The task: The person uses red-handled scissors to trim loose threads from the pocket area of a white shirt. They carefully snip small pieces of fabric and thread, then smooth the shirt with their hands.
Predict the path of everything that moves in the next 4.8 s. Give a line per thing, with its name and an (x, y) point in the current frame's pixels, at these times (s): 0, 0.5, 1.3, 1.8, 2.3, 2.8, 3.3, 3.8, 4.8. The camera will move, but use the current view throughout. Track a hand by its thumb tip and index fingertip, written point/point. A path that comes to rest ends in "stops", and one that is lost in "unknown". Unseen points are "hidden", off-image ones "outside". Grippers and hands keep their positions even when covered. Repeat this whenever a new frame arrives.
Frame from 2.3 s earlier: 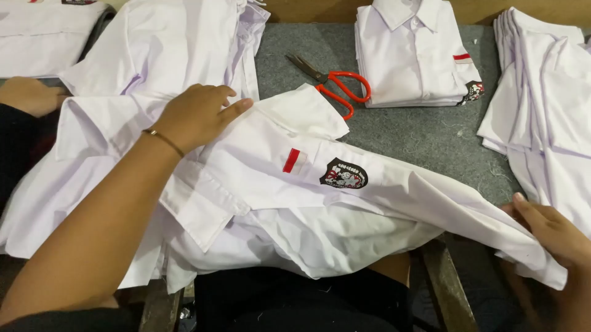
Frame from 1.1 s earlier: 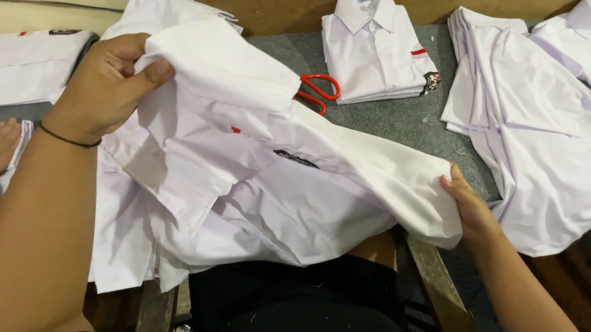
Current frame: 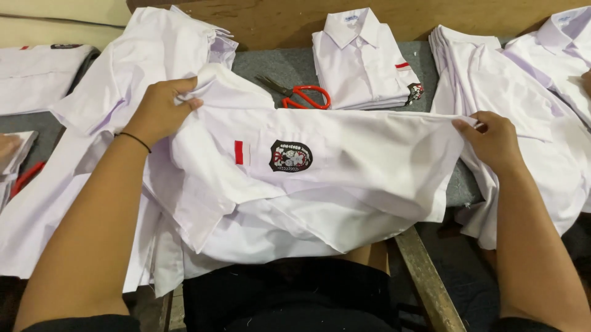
white shirt with pocket badge: (291, 175) (295, 175) (294, 185) (286, 189) (286, 188) (288, 185) (289, 189) (292, 172) (290, 184)
left hand: (199, 102)/(197, 79) (244, 195)/(253, 154) (159, 224)/(213, 196) (153, 174)/(140, 167) (99, 146)/(96, 166) (112, 141)/(109, 123) (129, 163)/(157, 160) (98, 114)/(106, 106) (245, 169)/(241, 139)
right hand: (457, 121)/(472, 133) (442, 158)/(449, 159) (460, 183)/(469, 198) (442, 165)/(445, 168) (411, 167)/(416, 162) (411, 167)/(414, 162) (410, 168)/(414, 161) (413, 167)/(415, 161) (377, 150)/(382, 129)

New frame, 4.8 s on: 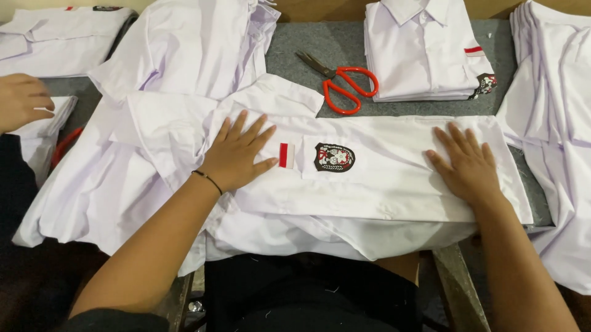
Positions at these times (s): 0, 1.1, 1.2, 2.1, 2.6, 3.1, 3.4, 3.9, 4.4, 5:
left hand: (275, 160)/(274, 126) (277, 179)/(277, 150) (279, 179)/(278, 151) (282, 175)/(280, 150) stops
right hand: (429, 154)/(437, 128) (387, 169)/(394, 148) (366, 182)/(362, 165) (350, 221)/(336, 199) (349, 224)/(334, 202) (334, 214)/(338, 210) (337, 208)/(341, 207) (343, 201)/(344, 203) (331, 215)/(335, 210) (331, 210)/(334, 206)

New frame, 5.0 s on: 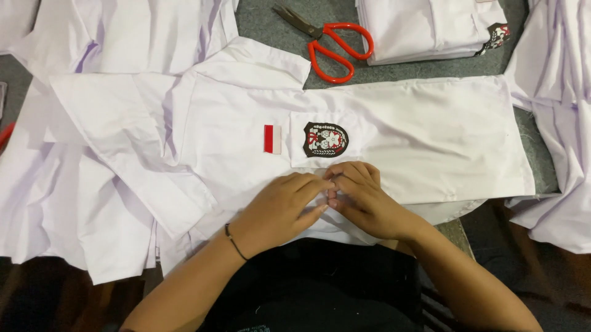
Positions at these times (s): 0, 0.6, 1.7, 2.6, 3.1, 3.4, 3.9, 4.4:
red-handled scissors: (324, 40) (324, 40) (368, 74) (376, 261) (374, 264) (370, 266) (377, 266) (375, 268)
left hand: (326, 208)/(332, 186) (327, 198)/(326, 195) (321, 203)/(319, 210) (329, 204)/(328, 204) (329, 212)/(328, 211) (327, 217)/(327, 212) (328, 225)/(329, 215) (326, 224)/(328, 212)
right hand: (329, 202)/(332, 197) (334, 159)/(336, 156) (343, 51)/(368, 81) (405, 269)/(370, 273) (403, 263)/(361, 275) (400, 266)/(358, 281) (399, 273)/(371, 281) (400, 273)/(366, 280)

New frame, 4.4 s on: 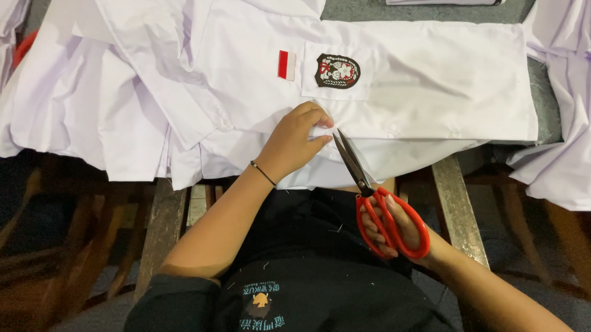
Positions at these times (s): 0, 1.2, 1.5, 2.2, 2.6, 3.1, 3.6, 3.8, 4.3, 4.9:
red-handled scissors: (370, 196) (367, 191) (366, 190) (364, 192) (365, 192) (364, 190) (366, 189) (366, 189) (386, 180) (381, 178)
left hand: (329, 138)/(331, 126) (327, 133)/(327, 127) (327, 132)/(327, 126) (327, 132)/(327, 128) (327, 132)/(327, 128) (327, 132)/(327, 130) (327, 134)/(326, 130) (330, 133)/(327, 134) (329, 135)/(326, 129) (326, 125)/(327, 125)
right hand: (394, 195)/(360, 207) (394, 191)/(359, 203) (394, 189)/(358, 203) (383, 196)/(353, 203) (385, 198)/(355, 204) (387, 192)/(356, 199) (409, 180)/(353, 207) (407, 179)/(361, 212) (424, 188)/(372, 197) (371, 207)/(392, 174)

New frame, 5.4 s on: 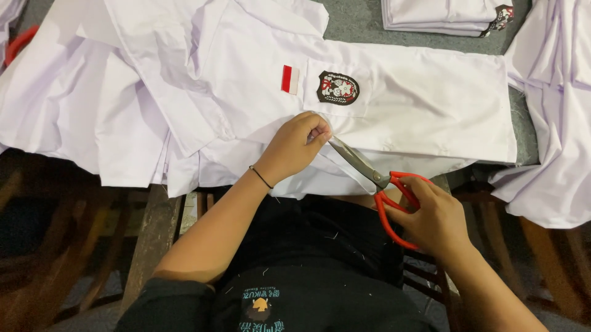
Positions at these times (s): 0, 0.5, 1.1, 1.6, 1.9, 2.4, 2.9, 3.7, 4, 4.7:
red-handled scissors: (384, 185) (382, 183) (381, 183) (380, 184) (401, 174) (429, 163) (437, 166) (405, 176) (392, 176) (379, 180)
left hand: (328, 135)/(327, 136) (327, 135)/(327, 138) (327, 134)/(327, 137) (327, 132)/(326, 134) (316, 115)/(317, 123) (345, 125)/(341, 124) (333, 39)/outside (281, 145)/(279, 138) (279, 142)/(278, 141) (275, 136)/(276, 135)
right hand: (383, 208)/(400, 181) (379, 205)/(393, 180) (377, 203)/(391, 182) (380, 205)/(393, 184) (390, 194)/(407, 175) (426, 175)/(419, 170) (436, 178)/(425, 180) (400, 187)/(395, 177) (387, 191)/(381, 180) (375, 195)/(369, 183)

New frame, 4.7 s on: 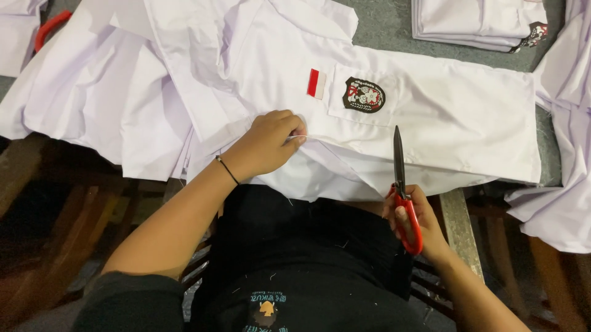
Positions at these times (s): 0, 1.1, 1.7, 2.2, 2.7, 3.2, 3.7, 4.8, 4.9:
red-handled scissors: (402, 193) (384, 201) (365, 214) (329, 218) (331, 218) (330, 207) stops
left hand: (301, 140)/(301, 140) (298, 135)/(300, 147) (297, 132)/(301, 145) (295, 129)/(292, 144) (295, 129)/(289, 143) (295, 128)/(289, 142) (296, 127)/(287, 141) (297, 127)/(291, 141) (294, 130)/(297, 140)
right hand: (398, 208)/(390, 195) (384, 222)/(377, 205) (360, 230)/(357, 214) (332, 214)/(322, 247) (348, 247)/(328, 235) (344, 230)/(323, 224) (347, 228)/(324, 223) (349, 226)/(324, 221) (354, 222)/(329, 233)

